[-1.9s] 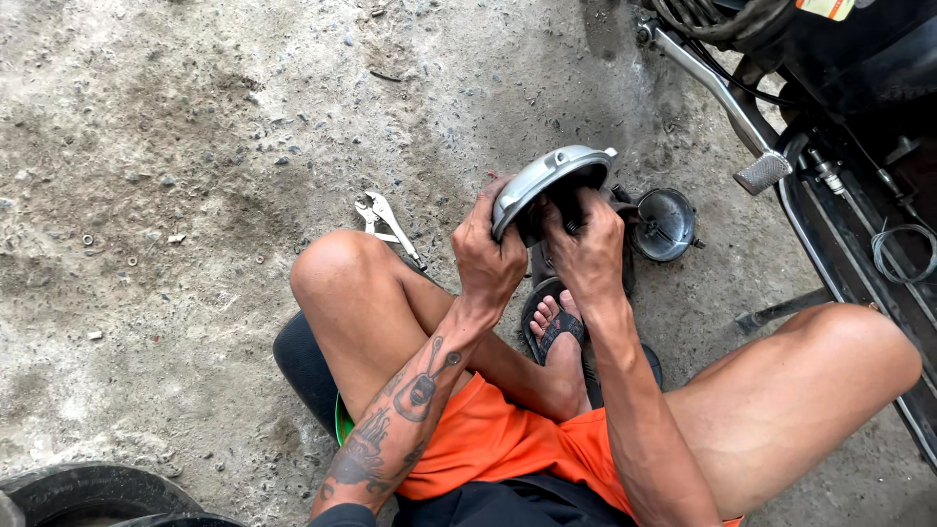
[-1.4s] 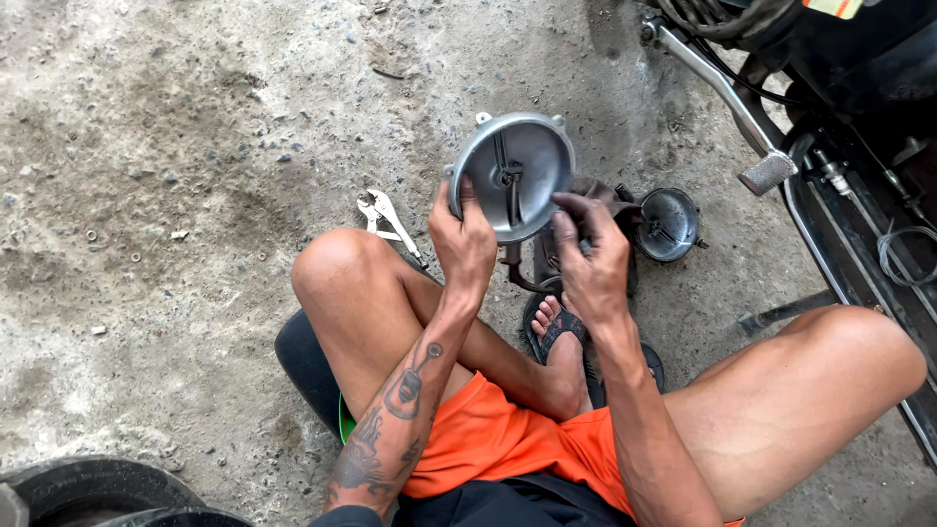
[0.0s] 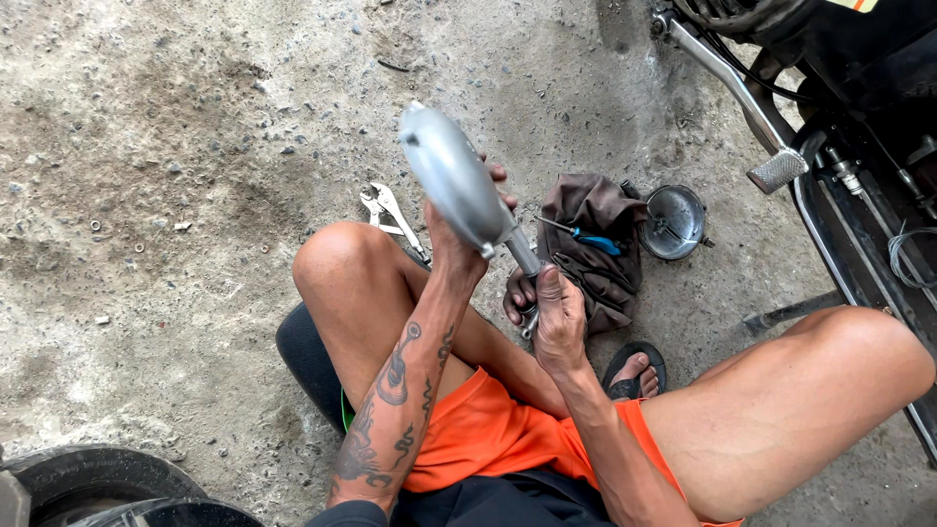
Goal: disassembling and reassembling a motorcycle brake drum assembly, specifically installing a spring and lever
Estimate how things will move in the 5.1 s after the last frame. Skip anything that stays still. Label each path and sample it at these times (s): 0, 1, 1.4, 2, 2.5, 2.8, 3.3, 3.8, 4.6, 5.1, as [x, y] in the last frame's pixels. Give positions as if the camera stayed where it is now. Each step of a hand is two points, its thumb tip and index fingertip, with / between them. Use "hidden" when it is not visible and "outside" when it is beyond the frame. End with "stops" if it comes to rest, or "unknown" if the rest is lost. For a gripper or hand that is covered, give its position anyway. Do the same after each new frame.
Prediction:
large round silver metal cover: [454, 179] [456, 180] [523, 182] [509, 160] [518, 164] [526, 163] [532, 169] [522, 183] [540, 176] [535, 182]
blue and black screwdriver: [584, 237] [584, 237] [589, 237] [656, 224] [525, 261] [537, 250] [538, 252] [558, 262] [538, 270] [568, 270]
dark steel lever with bent arm: [536, 283] [526, 279] [514, 284] [544, 261] hidden hidden hidden hidden hidden hidden
small metal coil spring: [529, 325] [586, 258] [587, 265] [588, 274] stops
left hand: [433, 169]/[481, 158] [467, 178]/[455, 178] [488, 172]/[489, 175] [485, 195]/[474, 180] [476, 168]/[482, 158] [496, 179]/[503, 168] [512, 187]/[493, 164] [515, 181]/[497, 163] [530, 189]/[500, 135] [505, 189]/[494, 159]
right hand: [549, 266]/[531, 303] [573, 244]/[573, 251] [586, 252]/[597, 230] [644, 227]/[651, 222] [530, 242]/[505, 247] [529, 240]/[515, 241] [529, 237]/[513, 246] [545, 239]/[534, 255] [527, 247]/[504, 262] [553, 243]/[525, 263]

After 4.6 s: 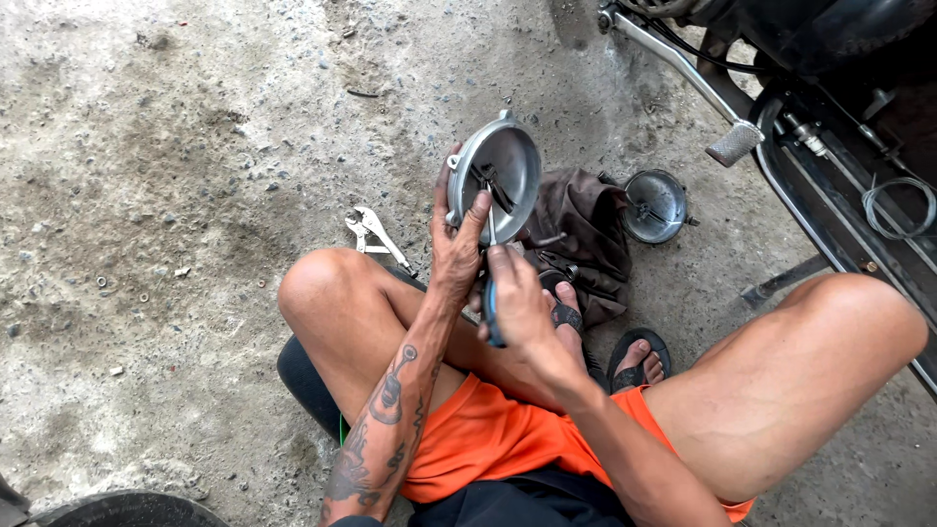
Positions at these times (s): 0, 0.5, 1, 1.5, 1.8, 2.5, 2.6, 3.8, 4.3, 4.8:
large round silver metal cover: [495, 181] [497, 187] [503, 190] [520, 199] [527, 202] [469, 189] [464, 188] [479, 200] [454, 184] [418, 182]
blue and black screwdriver: [493, 271] [517, 267] [548, 247] [565, 255] [574, 256] [595, 244] [595, 243] [467, 258] stops
left hand: [486, 195]/[453, 148] [468, 197]/[455, 171] [494, 194]/[484, 152] [509, 204]/[505, 166] [516, 206]/[514, 170] [419, 179]/[430, 172] [416, 171]/[422, 170] [435, 174]/[440, 180] [403, 176]/[417, 182] [375, 163]/[386, 180]
right hand: [494, 250]/[475, 267] [515, 243]/[494, 265] [540, 222]/[530, 247] [553, 228]/[538, 260] [558, 233]/[547, 261] [600, 223]/[576, 246] [585, 239]/[578, 253] [532, 238]/[516, 276] [518, 239]/[531, 281] [504, 240]/[527, 282]

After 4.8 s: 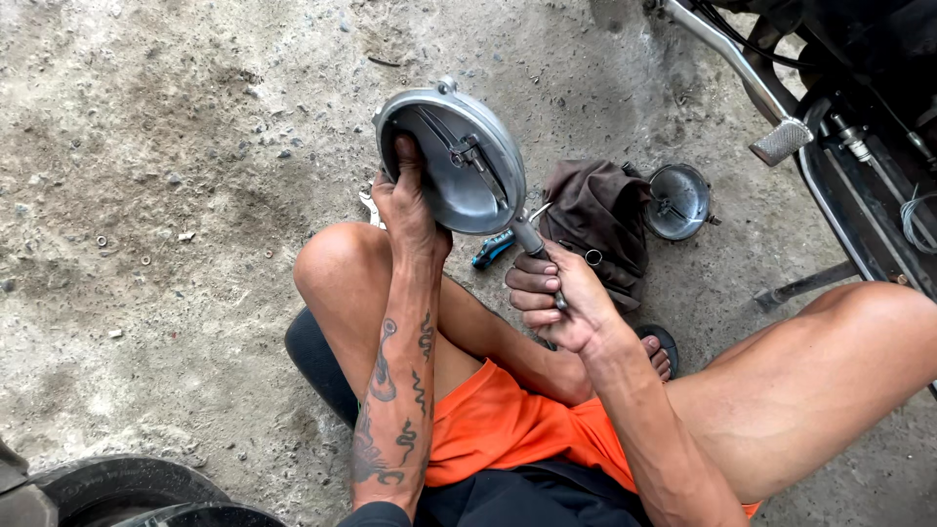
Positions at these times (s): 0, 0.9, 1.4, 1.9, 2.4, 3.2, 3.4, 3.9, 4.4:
large round silver metal cover: [449, 160] [435, 163] [420, 182] [488, 140] [477, 128] [489, 138] [498, 142] [493, 148] [507, 138]
dark steel lever with bent arm: [545, 263] [543, 275] [522, 290] [520, 260] [505, 254] [499, 264] [501, 265] [498, 263] hidden
dark steel shaft: [571, 249] [571, 249] [571, 249] [571, 249] [571, 249] [571, 249] [571, 249] [590, 264] [576, 246]
left hand: [406, 136]/[416, 155] [405, 129]/[422, 143] [445, 190]/[481, 145] [495, 185]/[504, 165] [508, 172]/[508, 181] [507, 195]/[512, 213] [516, 198]/[521, 218] [513, 200]/[515, 223] [515, 158]/[500, 132]
right hand: [535, 226]/[556, 272] [555, 248]/[522, 291] [497, 289]/[507, 301] [537, 240]/[507, 260] [612, 258]/[616, 256] [584, 257]/[590, 249] [590, 267]/[599, 256] [589, 276]/[603, 292] [580, 254]/[562, 252]

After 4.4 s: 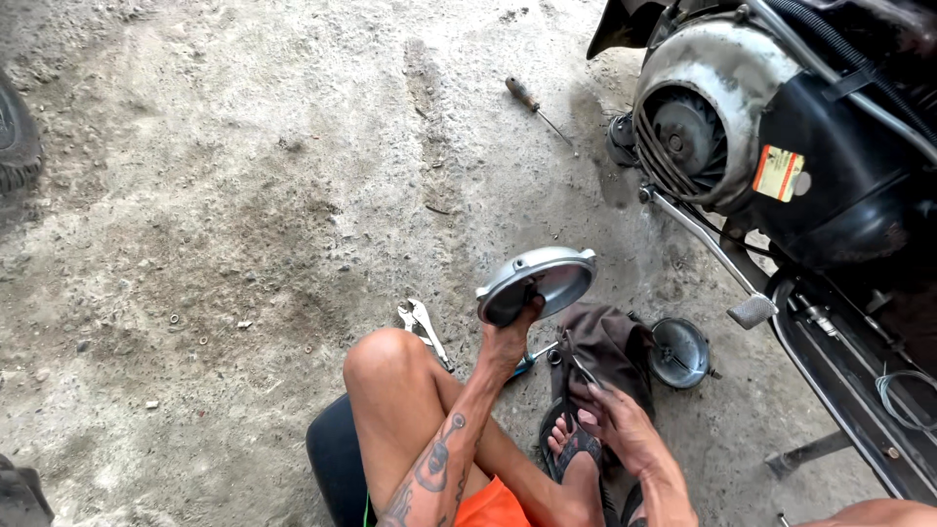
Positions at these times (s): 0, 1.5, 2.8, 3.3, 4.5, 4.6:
large round silver metal cover: [536, 284] [559, 316] [563, 323] [515, 312] [638, 287] [648, 285]
dark steel lever with bent arm: hidden hidden hidden [531, 379] [650, 340] [656, 341]
dark steel shaft: [586, 372] [628, 345] [617, 406] [739, 405] stops
left hand: [541, 299]/[531, 278] [562, 318]/[552, 303] [535, 303]/[541, 309] [487, 324]/[473, 312] [611, 284]/[607, 285] [617, 286]/[614, 284]
right hand: [591, 387]/[575, 384] [610, 373]/[593, 386] [606, 431]/[618, 433] [582, 413]/[586, 409] [702, 455]/[697, 457] [701, 454]/[695, 454]

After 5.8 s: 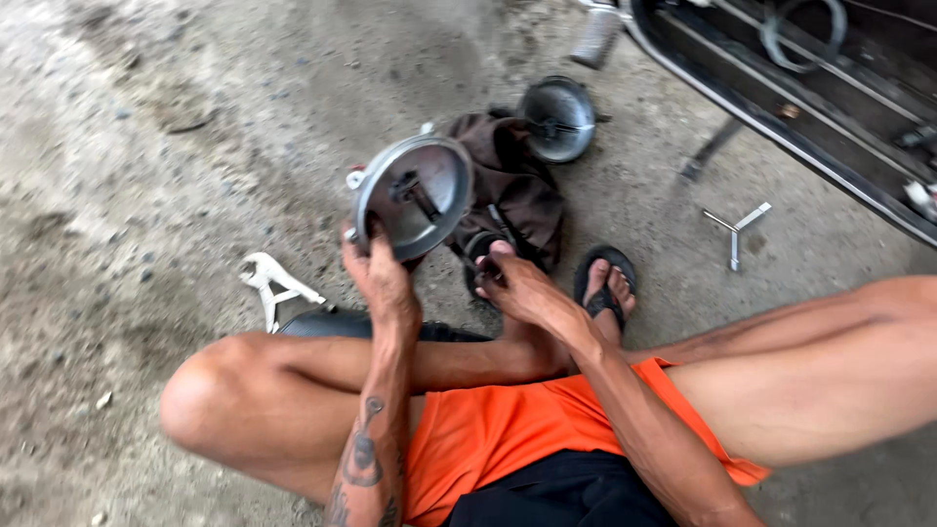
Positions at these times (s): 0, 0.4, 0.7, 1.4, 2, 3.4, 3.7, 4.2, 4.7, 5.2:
large round silver metal cover: [413, 196] [371, 195] [428, 177] [389, 191] [325, 204] [337, 213] [324, 211] [333, 205] [303, 208] [253, 218]
dark steel lever with bent arm: hidden hidden hidden hidden hidden [400, 236] [374, 231] [388, 228] [398, 226] [405, 225]
dark steel shaft: [502, 225] [502, 225] [483, 234] [460, 280] [335, 321] [305, 309] [284, 293] [347, 248] [458, 237] [373, 204]
left hand: [366, 214]/[374, 209] [329, 219]/[326, 210] [395, 199]/[391, 187] [349, 204]/[354, 203] [337, 240]/[306, 230] [314, 251]/[297, 236] [311, 258]/[281, 232] [316, 260]/[287, 236] [283, 237]/[286, 236] [229, 249]/[241, 248]
right hand: [480, 280]/[478, 273] [499, 249]/[501, 236] [478, 249]/[501, 231] [490, 286]/[488, 271] [417, 295]/[427, 285] [418, 292]/[421, 285] [427, 264]/[416, 258] [438, 248]/[420, 264] [482, 251]/[498, 249] [419, 223]/[430, 220]

